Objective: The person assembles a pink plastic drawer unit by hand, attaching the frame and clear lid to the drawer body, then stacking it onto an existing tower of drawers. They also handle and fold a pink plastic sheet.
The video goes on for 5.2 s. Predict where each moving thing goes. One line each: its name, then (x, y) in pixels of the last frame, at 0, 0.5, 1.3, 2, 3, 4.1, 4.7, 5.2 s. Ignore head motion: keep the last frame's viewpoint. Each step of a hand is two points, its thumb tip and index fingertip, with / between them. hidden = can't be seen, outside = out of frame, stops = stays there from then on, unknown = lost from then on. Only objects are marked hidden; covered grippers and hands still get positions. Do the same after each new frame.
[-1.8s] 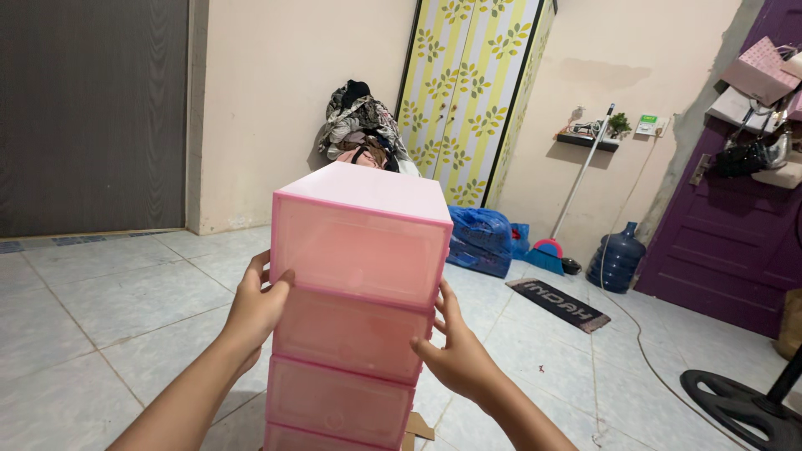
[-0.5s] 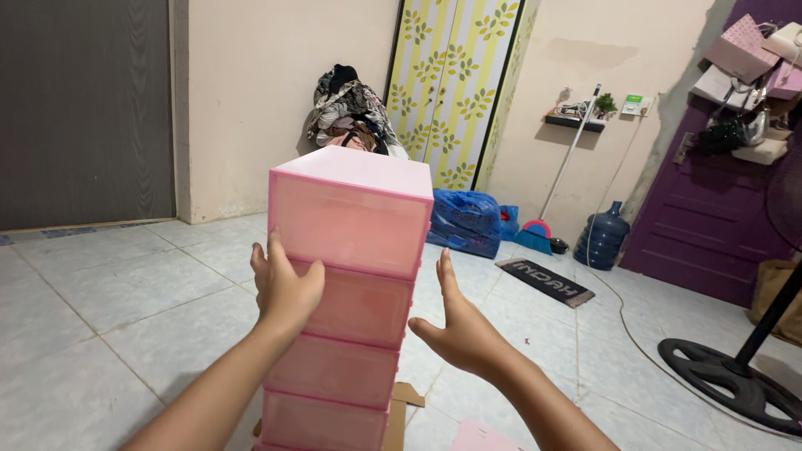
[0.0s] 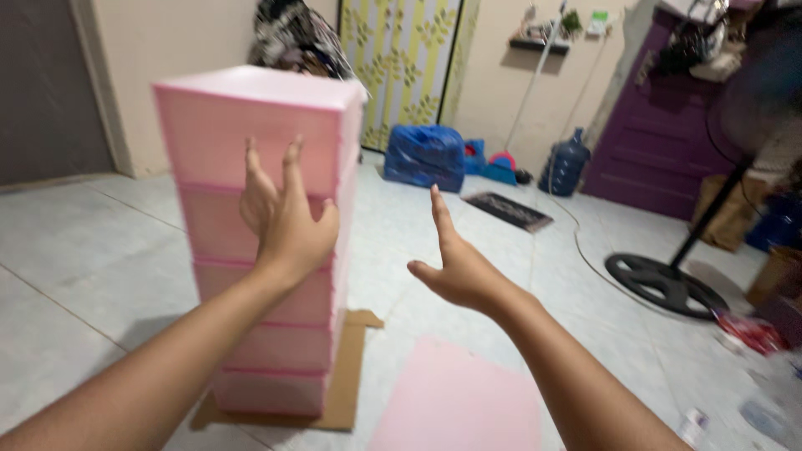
pink foldable plastic sheet: (461, 403) (461, 403) (473, 421) outside outside outside outside outside
left hand: (330, 205)/(292, 138) (449, 406)/(453, 353) outside outside outside outside outside outside
right hand: (411, 267)/(439, 186) (543, 404)/(556, 350) outside outside outside outside outside outside

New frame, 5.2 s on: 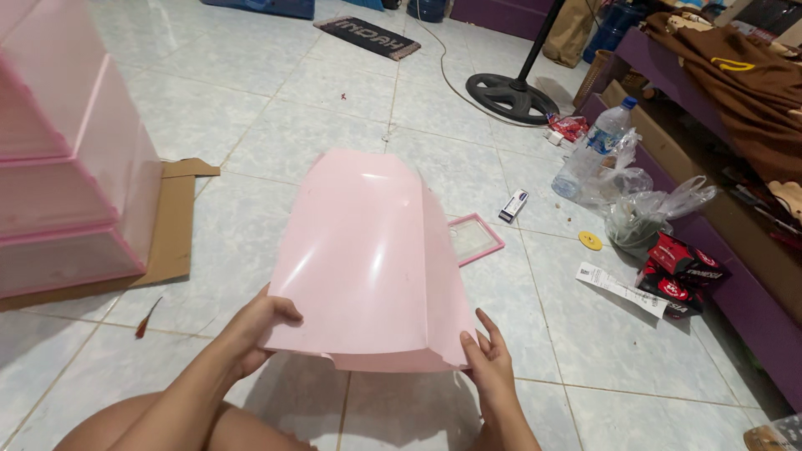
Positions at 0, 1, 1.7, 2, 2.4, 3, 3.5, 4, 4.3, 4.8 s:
pink foldable plastic sheet: (368, 266) (395, 274) (386, 287) (385, 298) (333, 243) (355, 263) (371, 256) (381, 277) (381, 276) (380, 265)
left hand: (298, 313)/(300, 282) (338, 290)/(325, 288) (331, 297)/(327, 296) (325, 286)/(322, 294) (308, 265)/(295, 262) (320, 275)/(330, 289) (342, 285)/(349, 288) (333, 282)/(349, 300) (315, 273)/(330, 289) (295, 267)/(312, 278)
right hand: (465, 336)/(479, 315) (455, 316)/(450, 315) (442, 319)/(439, 329) (443, 321)/(446, 327) (399, 319)/(415, 296) (415, 315)/(407, 307) (450, 295)/(438, 291) (413, 311)/(398, 318) (432, 307)/(416, 312) (468, 310)/(443, 312)

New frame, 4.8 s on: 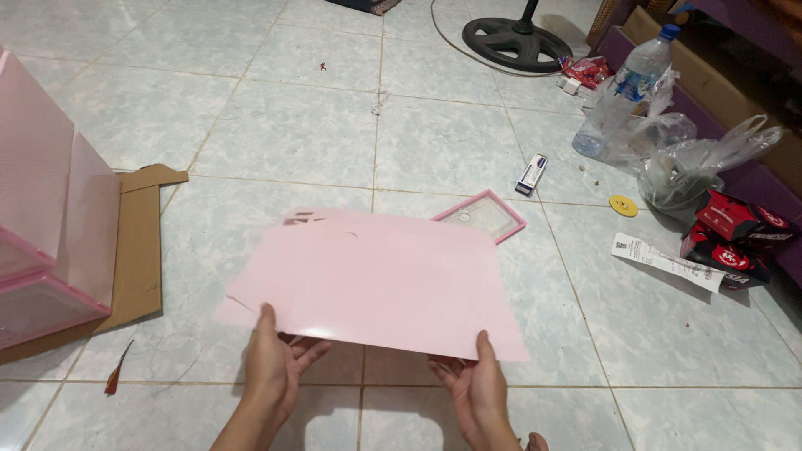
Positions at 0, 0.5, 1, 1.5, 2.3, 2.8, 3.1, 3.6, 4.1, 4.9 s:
pink foldable plastic sheet: (373, 283) (414, 277) (418, 299) (406, 297) (327, 278) (339, 286) (333, 271) (363, 275) (345, 307) (403, 271)
left hand: (263, 302)/(292, 308) (357, 313)/(351, 324) (376, 336)/(354, 330) (373, 332)/(366, 336) (333, 313)/(310, 311) (326, 320)/(318, 312) (312, 326)/(324, 327) (333, 302)/(297, 286) (345, 331)/(349, 313) (365, 343)/(347, 317)
right hand: (488, 330)/(456, 330) (438, 331)/(420, 343) (400, 344)/(386, 356) (424, 338)/(402, 351) (397, 361)/(386, 380) (474, 317)/(506, 315) (418, 354)/(455, 329) (435, 344)/(449, 338) (410, 366)/(413, 351) (410, 338)/(403, 344)

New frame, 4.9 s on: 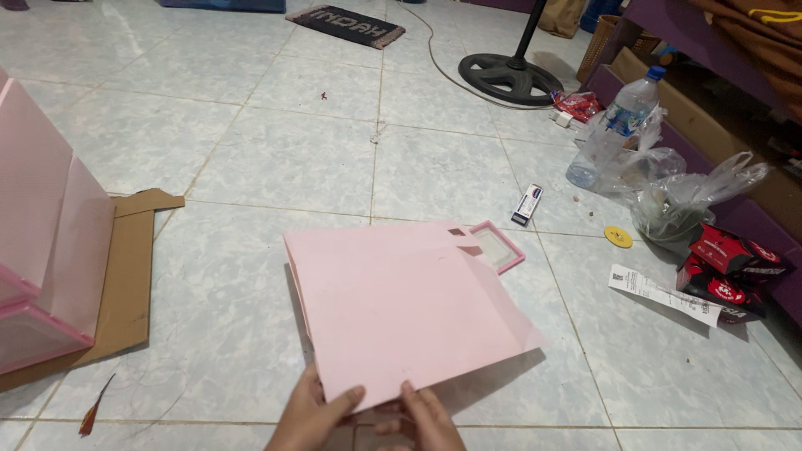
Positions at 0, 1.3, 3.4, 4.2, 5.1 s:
pink foldable plastic sheet: (401, 307) (372, 311) (396, 301) (470, 259) (461, 355)
left hand: (361, 384)/(343, 355) (340, 348)/(342, 352) (307, 331)/(312, 320) (469, 393)/(465, 348) (380, 382)/(392, 314)
right hand: (407, 378)/(399, 383) (460, 366)/(443, 368) unknown

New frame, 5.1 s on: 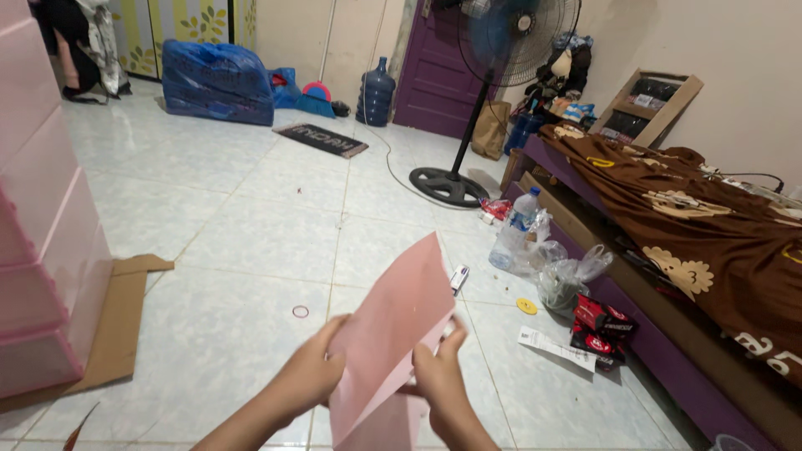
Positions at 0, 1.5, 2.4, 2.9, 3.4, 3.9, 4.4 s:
pink foldable plastic sheet: (388, 345) (350, 356) (355, 447) (313, 415) (359, 256) (404, 233) (350, 331)
left hand: (342, 355)/(350, 323) (286, 263)/(260, 253) outside/(327, 414) (273, 351)/(298, 321) (292, 270)/(291, 196) (275, 269)/(292, 220) (274, 346)/(262, 331)
right hand: (415, 346)/(446, 315) (445, 318)/(462, 273) (370, 404)/(380, 385) (394, 386)/(416, 364) (444, 310)/(466, 305) (441, 314)/(482, 284) (389, 389)/(426, 334)

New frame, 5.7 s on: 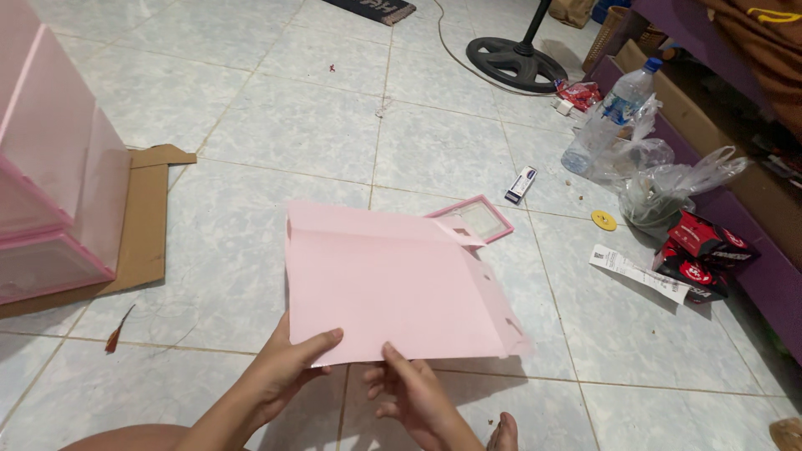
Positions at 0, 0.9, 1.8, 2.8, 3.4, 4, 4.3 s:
left hand: (337, 323)/(325, 309) (361, 329)/(364, 348) (275, 302)/(305, 328) (376, 349)/(376, 384) (315, 308)/(338, 335) (248, 300)/(270, 310) (236, 296)/(249, 303)
right hand: (397, 342)/(383, 359) (408, 335)/(398, 358) (443, 331)/(433, 351) (388, 344)/(379, 382) (432, 329)/(416, 348) (463, 329)/(439, 344) (488, 333)/(464, 344)

